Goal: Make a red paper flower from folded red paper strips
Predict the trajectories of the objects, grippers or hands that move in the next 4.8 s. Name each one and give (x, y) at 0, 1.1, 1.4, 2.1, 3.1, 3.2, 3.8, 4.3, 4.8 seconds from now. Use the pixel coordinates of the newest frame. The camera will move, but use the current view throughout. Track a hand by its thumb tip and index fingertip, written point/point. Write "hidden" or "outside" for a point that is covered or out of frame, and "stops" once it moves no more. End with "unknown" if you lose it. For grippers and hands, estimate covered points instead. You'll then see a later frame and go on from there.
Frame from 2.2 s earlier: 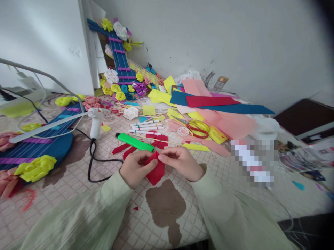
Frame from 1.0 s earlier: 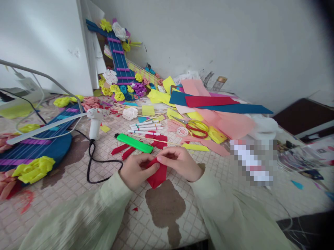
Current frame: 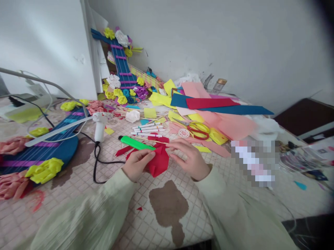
red paper piece: (159, 161) (168, 174) (168, 173) (167, 170) stops
left hand: (158, 153)/(157, 157) (158, 180)/(160, 178) (162, 182)/(160, 179) (163, 179)/(160, 178) (161, 176)/(159, 180) stops
right hand: (172, 154)/(166, 147) (178, 177)/(174, 176) (177, 177)/(175, 177) (177, 173)/(176, 176) stops

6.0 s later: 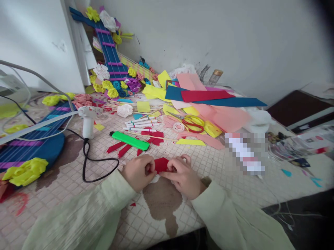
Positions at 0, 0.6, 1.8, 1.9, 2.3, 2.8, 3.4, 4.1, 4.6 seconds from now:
red paper piece: (161, 165) (163, 168) (154, 190) (154, 190) (154, 190) (154, 190) (160, 198) (153, 175) (154, 174)
left hand: (152, 172)/(151, 172) (152, 173)/(149, 174) (154, 164)/(152, 166) (155, 163)/(154, 166) (155, 161)/(154, 165) (153, 158)/(152, 160) (153, 158)/(153, 161) (158, 158)/(155, 158) (153, 154)/(157, 154)
right hand: (167, 172)/(159, 176) (177, 169)/(171, 174) (154, 165)/(152, 162) (153, 165)/(153, 164) (155, 165)/(154, 165) (163, 169)/(160, 168) (159, 177)/(159, 173) (174, 153)/(168, 148) (172, 158)/(168, 161)

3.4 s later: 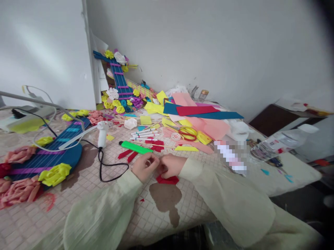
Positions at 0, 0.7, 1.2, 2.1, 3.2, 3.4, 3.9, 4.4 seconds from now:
red paper piece: (168, 180) (164, 163) (163, 163) (165, 160) (168, 159) stops
left hand: (158, 160)/(158, 163) (162, 160)/(159, 161) (158, 158)/(160, 158) (156, 170)/(159, 167) (160, 166)/(159, 167) (159, 166)/(160, 167) (159, 166)/(158, 168) (159, 163)/(157, 167)
right hand: (163, 177)/(162, 174) (174, 156)/(169, 152) (173, 161)/(170, 163) (173, 164)/(171, 166) stops

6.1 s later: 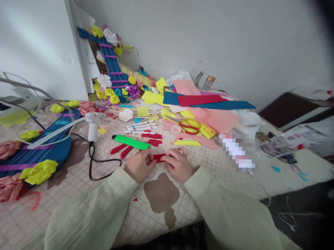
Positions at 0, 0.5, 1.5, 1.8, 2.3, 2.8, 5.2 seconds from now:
red paper piece: (159, 158) (163, 158) (160, 158) (160, 156) (162, 158) (160, 154) (150, 145)
left hand: (154, 161)/(152, 161) (154, 161)/(153, 159) (157, 161)/(159, 159) (154, 157)/(155, 159) (155, 159)/(153, 161) (155, 159)/(157, 157) (151, 149)/(152, 151)
right hand: (167, 161)/(161, 162) (174, 162)/(169, 165) (167, 158)/(164, 157) (166, 155)/(164, 153) (166, 158)/(166, 157) (163, 158)/(163, 149) unknown

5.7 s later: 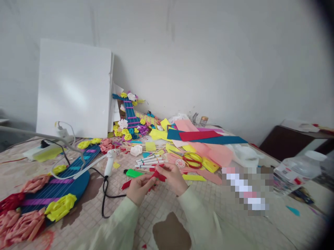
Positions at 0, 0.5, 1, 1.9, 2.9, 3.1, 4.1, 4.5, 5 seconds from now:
red paper piece: (157, 174) (159, 175) (161, 182) (167, 170) (159, 178) (160, 179) (158, 184) (157, 184) (156, 186)
left hand: (157, 178)/(157, 178) (154, 177)/(156, 177) (150, 185)/(149, 188) (152, 182)/(150, 185) (155, 183)/(152, 186) (157, 186)/(155, 188) (157, 179)/(155, 177) (157, 180)/(156, 178) (158, 180)/(156, 180)
right hand: (158, 167)/(155, 169) (161, 173)/(162, 176) (159, 180)/(163, 182) (172, 164)/(172, 168) (161, 176)/(162, 180) (161, 176)/(162, 180) (159, 181)/(160, 184) (158, 182)/(160, 186) (157, 183)/(162, 188)

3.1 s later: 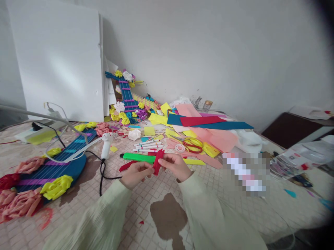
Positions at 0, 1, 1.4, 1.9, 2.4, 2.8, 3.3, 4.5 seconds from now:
red paper piece: (158, 162) (156, 167) (155, 168) (154, 170) (157, 164) (157, 163) stops
left hand: (154, 169)/(152, 171) (154, 162)/(153, 161) (154, 163)/(153, 162) (155, 164)/(154, 163) (155, 162)/(155, 163) (156, 163)/(157, 165) (159, 166)/(159, 165) (156, 165)/(157, 160)
right hand: (159, 160)/(160, 164) (156, 165)/(158, 167) (155, 166)/(158, 169) (155, 167)/(160, 171) (158, 161)/(160, 164) (158, 161)/(158, 163) (158, 161)/(158, 163) (161, 159)/(162, 158)

